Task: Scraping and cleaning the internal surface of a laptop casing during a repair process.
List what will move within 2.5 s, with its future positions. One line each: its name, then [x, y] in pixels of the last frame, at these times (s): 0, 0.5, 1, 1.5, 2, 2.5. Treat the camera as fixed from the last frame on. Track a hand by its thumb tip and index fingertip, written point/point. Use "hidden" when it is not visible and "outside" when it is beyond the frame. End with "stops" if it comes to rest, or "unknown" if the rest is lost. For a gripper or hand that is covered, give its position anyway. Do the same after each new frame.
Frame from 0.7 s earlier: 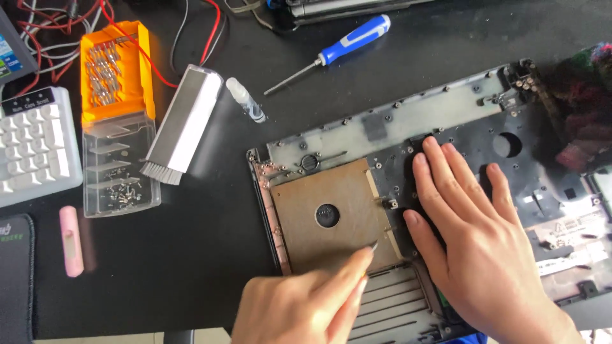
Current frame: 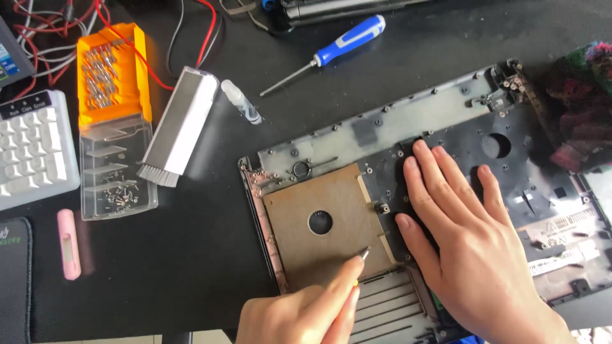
small yellow-handled craft knife: [361, 263] [353, 279] [361, 286] [314, 287] [328, 271] [328, 271]
left hand: [349, 290]/[360, 265] [330, 300]/[348, 277] [335, 314]/[356, 285] [285, 306]/[310, 291] [310, 293]/[327, 265] [312, 297]/[330, 266]

